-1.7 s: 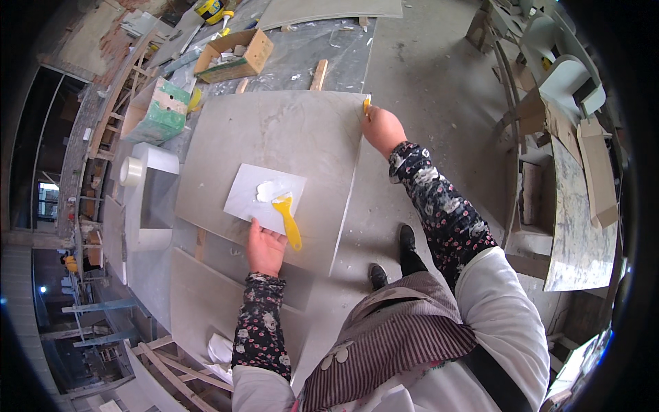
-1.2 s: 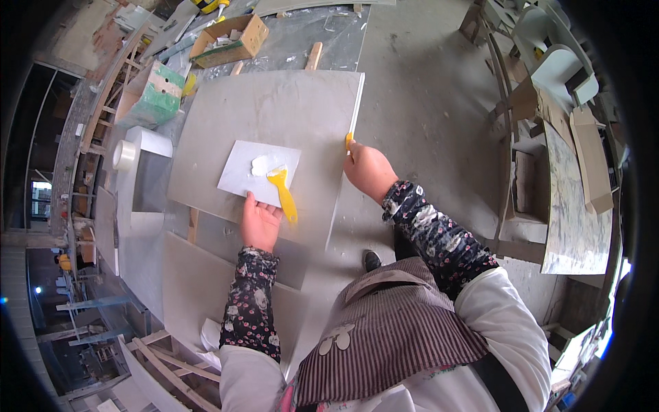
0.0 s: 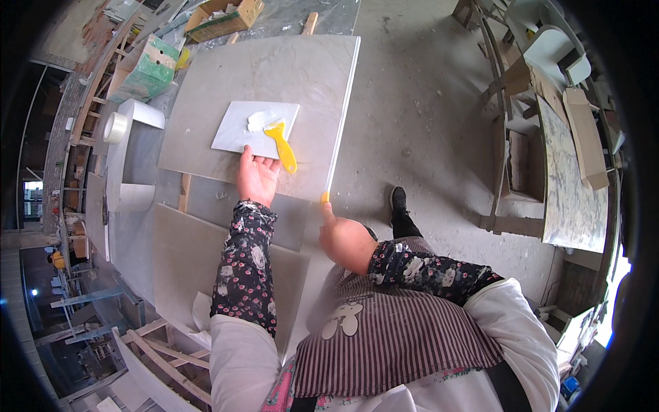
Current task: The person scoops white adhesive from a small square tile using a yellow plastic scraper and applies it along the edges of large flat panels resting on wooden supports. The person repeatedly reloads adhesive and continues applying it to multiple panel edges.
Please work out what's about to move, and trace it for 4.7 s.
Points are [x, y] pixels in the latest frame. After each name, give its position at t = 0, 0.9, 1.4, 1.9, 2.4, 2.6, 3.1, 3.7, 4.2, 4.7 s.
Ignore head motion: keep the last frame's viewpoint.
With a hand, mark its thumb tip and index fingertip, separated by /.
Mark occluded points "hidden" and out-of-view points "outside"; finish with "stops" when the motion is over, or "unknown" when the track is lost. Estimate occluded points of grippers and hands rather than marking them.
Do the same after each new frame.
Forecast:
small square white tile: [256, 129] [256, 128] [262, 127] [252, 121] [254, 117] [253, 118] [251, 123] [249, 136] [226, 92] [322, 183]
wide yellow plastic scraper: [282, 144] [282, 142] [311, 147] [359, 191] [336, 210] [342, 182] [358, 101] [368, 10] [278, 62] [323, 38]
narrow orange-yellow smoothing tool: [324, 199] [364, 192] [316, 165] [377, 199] [348, 220] [355, 189] [370, 103] [383, 12] [281, 43] [330, 29]
left hand: [245, 145]/[260, 137] [250, 145]/[261, 138] [283, 156]/[270, 142] [253, 135]/[253, 129] [246, 133]/[254, 126] [246, 133]/[254, 127] [243, 141]/[253, 136] [242, 152]/[247, 148] [235, 110]/[230, 106] [364, 175]/[337, 193]
right hand: [326, 234]/[329, 205] [375, 202]/[375, 196] [315, 179]/[320, 147] [374, 212]/[365, 193] [351, 231]/[341, 212] [357, 201]/[347, 185] [372, 113]/[360, 104] [383, 21]/[370, 16] [291, 45]/[288, 60] [336, 26]/[322, 36]

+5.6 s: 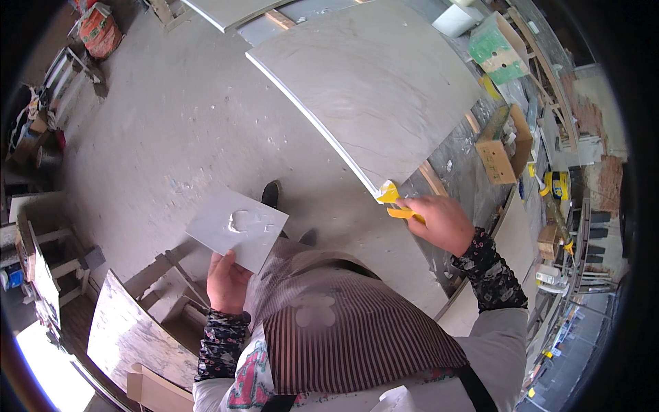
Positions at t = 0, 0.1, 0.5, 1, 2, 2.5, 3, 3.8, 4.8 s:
small square white tile: [238, 229] [235, 227] [220, 218] [195, 197] [345, 195] [444, 260] [456, 273] [478, 280] [476, 274]
wide yellow plastic scraper: [398, 200] [393, 191] [354, 136] [291, 65] [395, 272] [452, 303] [450, 318] [451, 358] [438, 348]
narrow orange-yellow smoothing tool: [403, 214] [397, 205] [360, 146] [301, 64] [400, 304] [437, 326] [457, 329] [444, 366] [431, 357]
left hand: [229, 251]/[233, 237] [227, 251]/[231, 235] [215, 244]/[218, 228] [191, 223]/[193, 209] [324, 251]/[331, 219] [410, 302]/[425, 281] [424, 294]/[439, 278] [472, 282]/[474, 272] [473, 272]/[472, 269]
right hand: [414, 219]/[403, 202] [410, 211]/[399, 195] [372, 149]/[364, 138] [302, 67]/[306, 64] [403, 307]/[402, 275] [437, 334]/[457, 312] [450, 334]/[440, 328] [446, 363]/[446, 355] [433, 354]/[429, 350]

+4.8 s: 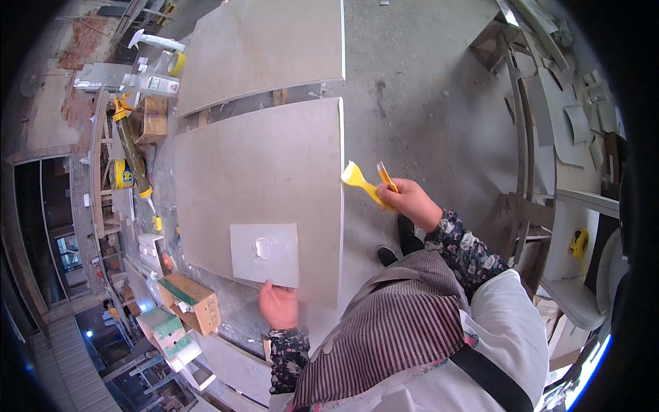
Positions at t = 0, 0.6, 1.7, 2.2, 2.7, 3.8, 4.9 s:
wide yellow plastic scraper: [367, 186] [360, 244] [323, 273] [292, 264] [291, 268] [289, 266] [286, 262]
narrow orange-yellow smoothing tool: [386, 177] [375, 238] [340, 267] [355, 116] [348, 115] [345, 166] [340, 275]
left hand: [267, 283]/[266, 266] [265, 279]/[268, 262] [267, 272]/[272, 254] [264, 271]/[275, 253] [264, 274]/[276, 256] [263, 274]/[274, 256] [261, 271]/[273, 250]
right hand: [378, 187]/[378, 195] [368, 246]/[369, 250] [341, 278]/[341, 267] [367, 133]/[367, 117] [357, 124]/[354, 114] [354, 185]/[351, 172] [346, 301]/[346, 278]

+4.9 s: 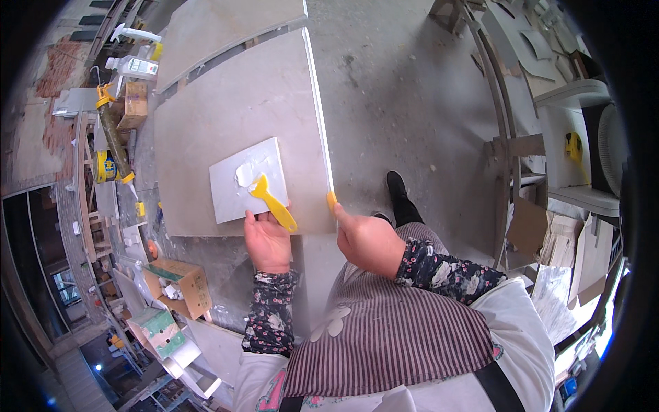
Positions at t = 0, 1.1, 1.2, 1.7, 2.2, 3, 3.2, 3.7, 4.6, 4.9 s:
small square white tile: [248, 181] [248, 180] [247, 180] [247, 178] [248, 178] [246, 180] [247, 181] [246, 191] [248, 201] [253, 192]
wide yellow plastic scraper: [271, 201] [267, 199] [267, 200] [263, 191] [331, 209] [352, 238] [351, 219] [343, 142] [310, 13] [276, 147]
narrow orange-yellow smoothing tool: [333, 202] [335, 252] [336, 271] [262, 209] [361, 193] [366, 249] [364, 228] [358, 148] [337, 19] [285, 124]
left hand: [245, 212]/[255, 191] [241, 211]/[250, 190] [241, 211]/[251, 190] [240, 211]/[251, 187] [238, 211]/[250, 187] [233, 215]/[245, 193] [234, 216]/[246, 194] [237, 224]/[248, 204] [239, 229]/[252, 212] [250, 220]/[263, 202]
right hand: [344, 232]/[340, 205] [348, 280]/[339, 252] [355, 285]/[342, 261] [283, 214]/[283, 202] [366, 214]/[343, 207] [371, 257]/[356, 236] [369, 237]/[353, 217] [366, 154]/[347, 141] [335, 34]/[321, 24] [292, 132]/[301, 141]

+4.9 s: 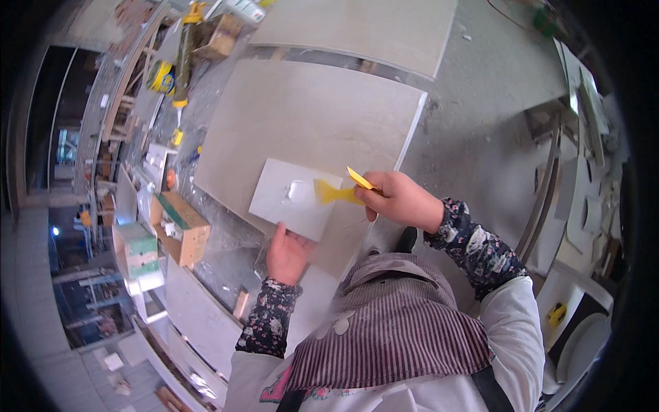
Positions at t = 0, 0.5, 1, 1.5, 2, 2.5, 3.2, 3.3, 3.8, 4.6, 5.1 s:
small square white tile: [295, 199] [299, 196] [299, 199] [298, 201] [299, 199] [299, 195] [300, 191] [300, 190] [301, 189] [370, 138] [398, 94]
wide yellow plastic scraper: [342, 194] [366, 177] [454, 82] [445, 80] [433, 100] [405, 166] [366, 250] [364, 255] [399, 226] [427, 152] [444, 90]
narrow orange-yellow smoothing tool: [360, 179] [374, 152] [462, 63] [446, 64] [430, 87] [405, 156] [367, 244] [363, 251] [446, 239] [458, 180] [477, 82]
left hand: [279, 222]/[297, 212] [284, 220]/[303, 210] [281, 225]/[299, 215] [280, 227]/[297, 216] [281, 226]/[299, 213] [285, 220]/[305, 208] [292, 212]/[310, 198] [293, 211]/[310, 198] [298, 211]/[312, 198] [389, 191]/[385, 163] [416, 139]/[411, 116]
right hand: [362, 193]/[363, 200] [382, 166]/[389, 171] [465, 79]/[459, 74] [458, 76]/[447, 69] [444, 92]/[434, 87] [423, 157]/[408, 155] [388, 243]/[372, 237] [383, 250]/[367, 244] [408, 255]/[407, 230] [450, 179]/[439, 147] [467, 92]/[468, 107]

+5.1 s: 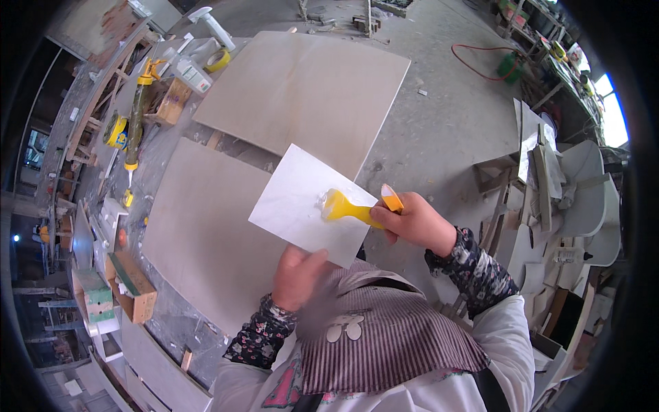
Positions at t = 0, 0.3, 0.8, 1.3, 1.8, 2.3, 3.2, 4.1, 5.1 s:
small square white tile: [312, 206] [318, 171] [288, 122] [283, 130] [284, 128] [293, 119] [291, 115] [294, 114] [295, 120]
wide yellow plastic scraper: [353, 211] [363, 178] [417, 100] [404, 94] [395, 131] [380, 132] [314, 105] [357, 210] [310, 136]
narrow orange-yellow smoothing tool: [391, 200] [388, 169] [437, 107] [421, 101] [415, 136] [400, 140] [317, 92] [375, 210] [417, 86]
left hand: [323, 253]/[323, 228] [325, 217]/[326, 196] [289, 144]/[287, 133] [285, 150]/[283, 146] [285, 149]/[284, 143] [289, 140]/[294, 136] [306, 138]/[302, 128] [303, 136]/[301, 128] [292, 138]/[302, 136]
right hand: [375, 216]/[378, 225] [382, 173]/[390, 190] [423, 107]/[417, 114] [409, 99]/[403, 105] [403, 135]/[400, 145] [388, 139]/[383, 148] [320, 101]/[326, 107] [362, 213]/[361, 221] [414, 96]/[414, 95]

